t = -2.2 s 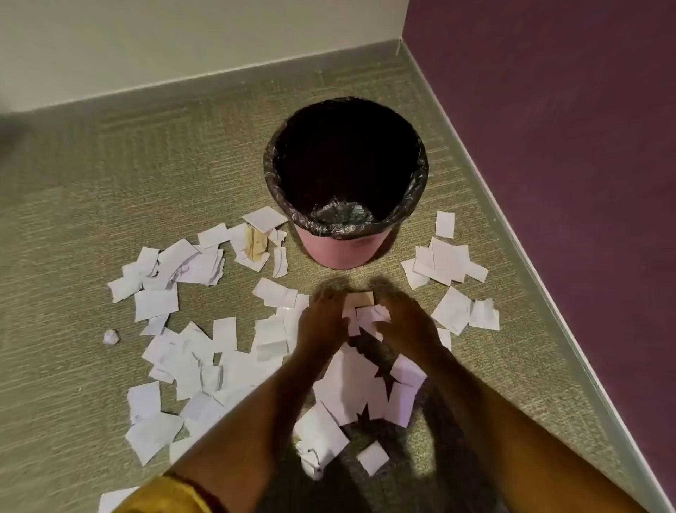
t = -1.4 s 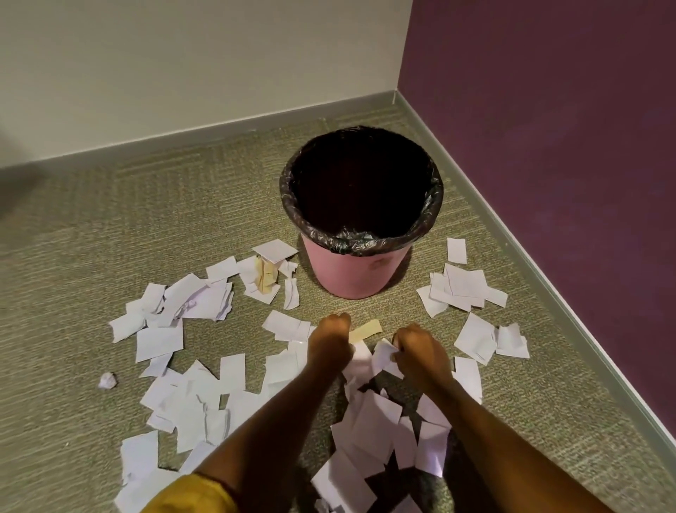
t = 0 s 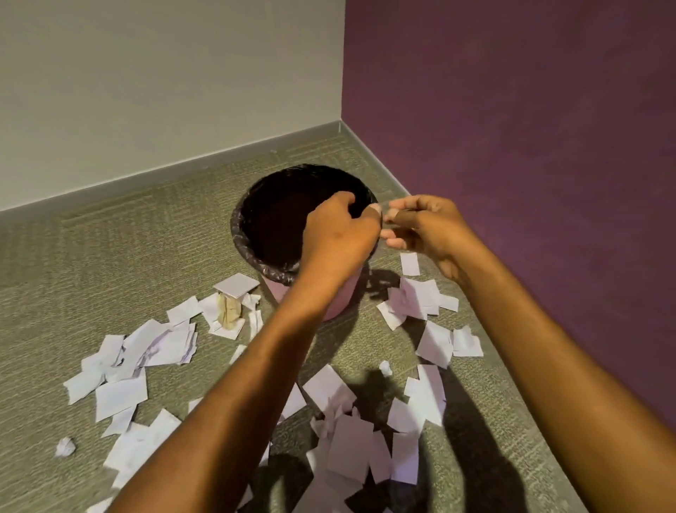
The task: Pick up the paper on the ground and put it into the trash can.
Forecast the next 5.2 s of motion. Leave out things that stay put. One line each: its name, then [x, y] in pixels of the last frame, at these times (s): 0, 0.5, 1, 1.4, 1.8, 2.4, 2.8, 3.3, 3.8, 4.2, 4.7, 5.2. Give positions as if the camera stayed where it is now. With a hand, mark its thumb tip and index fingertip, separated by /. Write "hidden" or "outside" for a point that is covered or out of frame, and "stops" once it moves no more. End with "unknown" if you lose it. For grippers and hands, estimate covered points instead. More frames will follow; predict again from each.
bunch of white paper scraps: [417, 297] [419, 297] [408, 297] [404, 304] [430, 265] [379, 177] [347, 210] hidden hidden hidden hidden hidden
overlapping white paper scraps: [393, 312] [393, 312] [393, 312] [393, 312] [393, 312] [393, 312] [393, 312] [393, 312] [399, 298] [395, 298] [407, 320] [421, 298]
creased white paper scrap: [467, 343] [467, 343] [467, 343] [467, 343] [467, 343] [467, 343] [467, 343] [467, 343] [467, 343] [466, 347] [470, 345] [475, 315]
left hand: [373, 201]/[366, 202] [411, 320]/[403, 297] [396, 318]/[393, 308] [388, 322]/[386, 325] [395, 278]/[394, 283] [367, 196]/[365, 189] [349, 215]/[337, 198] [365, 228]/[333, 193] [416, 320]/[424, 299] [410, 325]/[433, 295] [399, 312]/[410, 309] [420, 289]/[414, 284]
right hand: [391, 218]/[390, 213] [434, 302]/[438, 293] [415, 314]/[419, 280] [426, 315]/[422, 300] [422, 282]/[422, 286] [361, 205]/[359, 198] [347, 232]/[343, 219] [370, 234]/[371, 187] [455, 328]/[457, 309] [459, 354]/[460, 342] [469, 360]/[466, 338] [465, 318]/[470, 315]

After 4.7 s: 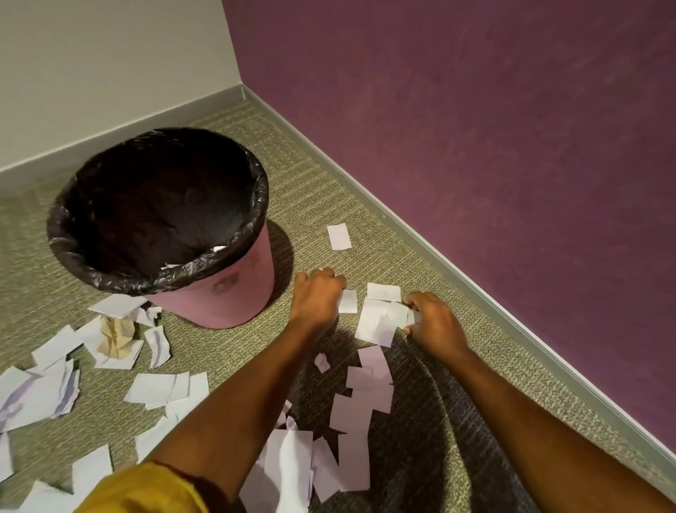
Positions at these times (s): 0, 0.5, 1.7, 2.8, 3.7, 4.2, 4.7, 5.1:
overlapping white paper scraps: [344, 300] [344, 274] [139, 238] hidden hidden hidden hidden hidden
creased white paper scrap: [411, 316] [405, 283] hidden hidden hidden hidden hidden hidden
rectangular white paper slip: [339, 237] [339, 237] [339, 237] [334, 236] [359, 254] [378, 291] [380, 292] [384, 290]
small folded paper scrap: hidden hidden [291, 282] [327, 278] [324, 275] [328, 280] [316, 261] [340, 295]
left hand: [329, 294]/[341, 288] [339, 264]/[333, 260] [75, 87]/[128, 125] [325, 298]/[324, 281] [315, 283]/[323, 273] [325, 292]/[322, 270] [311, 262]/[313, 267] [330, 290]/[336, 298]
right hand: [414, 331]/[408, 308] [399, 287]/[404, 283] [214, 136]/[225, 141] [327, 253]/[336, 229] [356, 264]/[361, 248] [377, 310]/[382, 280] [383, 309]/[388, 287] [384, 307]/[392, 293]

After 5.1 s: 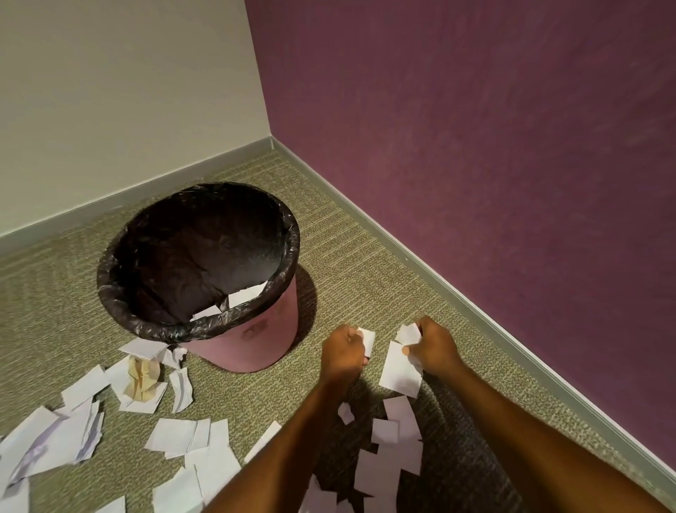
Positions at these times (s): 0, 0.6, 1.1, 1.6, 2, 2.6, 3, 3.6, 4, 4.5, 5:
rectangular white paper slip: [409, 335] [409, 358] [404, 349] [398, 295] [236, 199] hidden hidden hidden hidden hidden hidden
small folded paper scrap: [365, 341] [376, 350] [385, 358] hidden hidden hidden hidden hidden hidden hidden hidden
bunch of white paper scraps: [401, 372] [401, 372] [401, 372] [401, 372] [401, 372] [401, 372] [393, 367] [396, 358] [413, 358] [405, 419] [389, 426]
left hand: [354, 334]/[360, 343] [402, 380]/[393, 366] [391, 367]/[387, 359] [383, 309]/[383, 297] [234, 223]/[216, 201] [255, 245]/[269, 246] [375, 409]/[364, 397] [423, 471]/[381, 415] [370, 412]/[381, 406] [348, 426]/[351, 411] [346, 429]/[339, 413]
right hand: [409, 353]/[417, 339] [415, 376]/[428, 358] [397, 369]/[404, 356] [393, 299]/[394, 292] [250, 217]/[253, 199] [332, 253]/[336, 246] [381, 389]/[398, 347] [390, 387]/[402, 349] [401, 363]/[415, 354] [402, 449]/[400, 415] [399, 457]/[384, 419]

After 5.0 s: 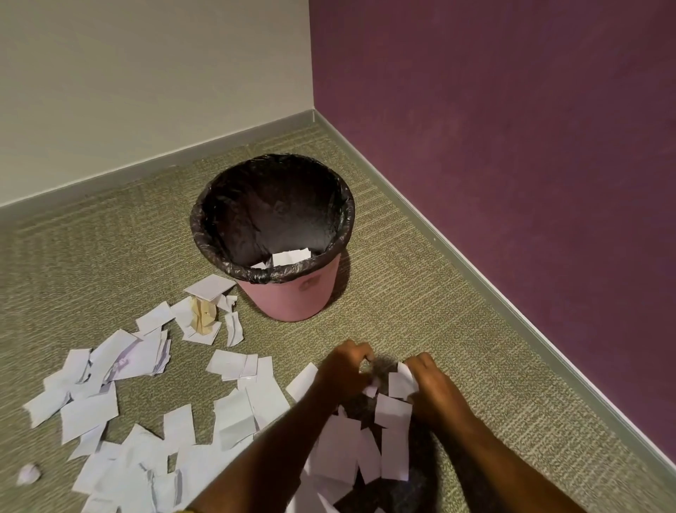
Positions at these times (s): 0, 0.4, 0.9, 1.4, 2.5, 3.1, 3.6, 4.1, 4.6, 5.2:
bunch of white paper scraps: [407, 378] [406, 381] [422, 305] [298, 182] hidden hidden hidden hidden hidden hidden
small crumpled paper scrap: [367, 366] [368, 384] [383, 316] hidden hidden hidden hidden hidden hidden hidden
bunch of white paper scraps: [302, 383] [302, 383] [302, 383] [302, 383] [302, 383] [328, 394] [324, 394] [326, 390] [320, 424] [340, 372]
square white paper slip: [443, 403] [443, 403] [443, 403] [443, 403] [443, 403] [421, 399] [403, 396] [383, 410] [380, 402] [363, 359]
left hand: [372, 375]/[366, 362] [368, 384]/[360, 380] [390, 311]/[395, 300] [264, 159]/[302, 178] [338, 368]/[328, 366] [337, 407]/[310, 375] [319, 385]/[305, 378] [323, 386]/[316, 377] [318, 424]/[309, 407] [325, 373]/[319, 367]
right hand: [413, 402]/[403, 372] [417, 398]/[411, 382] [411, 303]/[412, 296] [301, 186]/[308, 172] [379, 287]/[386, 292] [417, 407]/[428, 392] [403, 411]/[400, 386] [386, 434]/[385, 397] [377, 423]/[383, 409] [354, 348]/[359, 347]

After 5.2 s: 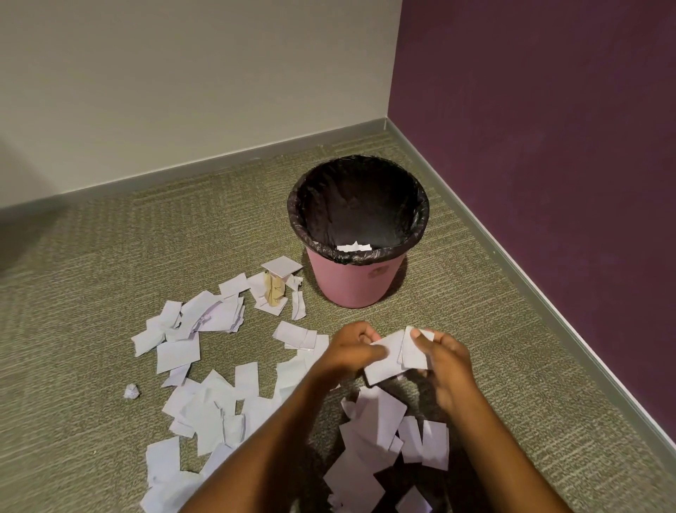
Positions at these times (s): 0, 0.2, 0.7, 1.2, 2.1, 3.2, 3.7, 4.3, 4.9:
bunch of white paper scraps: [396, 354] [421, 313] [364, 205] hidden hidden hidden hidden hidden hidden
square white paper slip: [417, 348] [434, 304] [380, 204] hidden hidden hidden hidden hidden hidden
bunch of white paper scraps: [380, 418] [380, 418] [380, 418] [380, 418] [395, 426] [372, 411] [384, 415] [399, 391] [410, 375]
left hand: [383, 353]/[378, 347] [411, 313]/[407, 308] [354, 174]/[362, 191] [334, 205]/[353, 221] [385, 431]/[385, 386] [367, 383]/[357, 370] [374, 407]/[383, 387] [395, 403]/[398, 385] [404, 376]/[399, 366]
right hand: [411, 337]/[414, 337] [433, 288]/[436, 289] [386, 175]/[389, 184] [392, 197]/[394, 200] [414, 466]/[414, 412] [407, 452]/[406, 434] [403, 450]/[408, 439] [412, 389]/[399, 363] [417, 371]/[412, 356]

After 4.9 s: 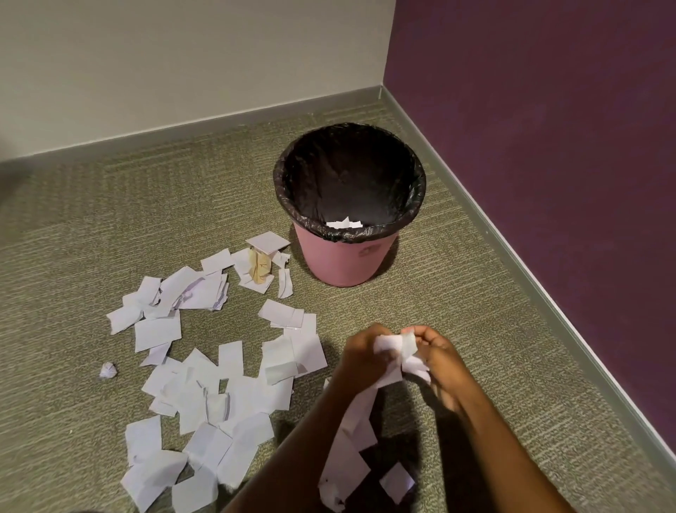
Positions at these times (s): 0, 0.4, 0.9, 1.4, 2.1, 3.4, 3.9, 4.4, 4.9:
bunch of white paper scraps: [399, 358] [431, 289] [364, 190] hidden hidden hidden hidden hidden hidden
bunch of white paper scraps: [349, 450] [349, 450] [349, 450] [349, 450] [349, 435] [344, 408] [344, 404] [357, 391] [388, 290]
left hand: [392, 357]/[388, 346] [423, 282]/[417, 274] [332, 150]/[353, 170] [296, 183]/[329, 198] [353, 446]/[306, 435] [322, 416]/[321, 412] [333, 413]/[328, 406] [346, 373]/[351, 380] [366, 272]/[380, 281]
right hand: [406, 351]/[401, 337] [456, 259]/[437, 257] [417, 126]/[388, 146] [420, 172]/[395, 184] [362, 393]/[373, 404] [351, 424]/[363, 408] [348, 422]/[360, 414] [370, 384]/[360, 374] [464, 262]/[401, 269]

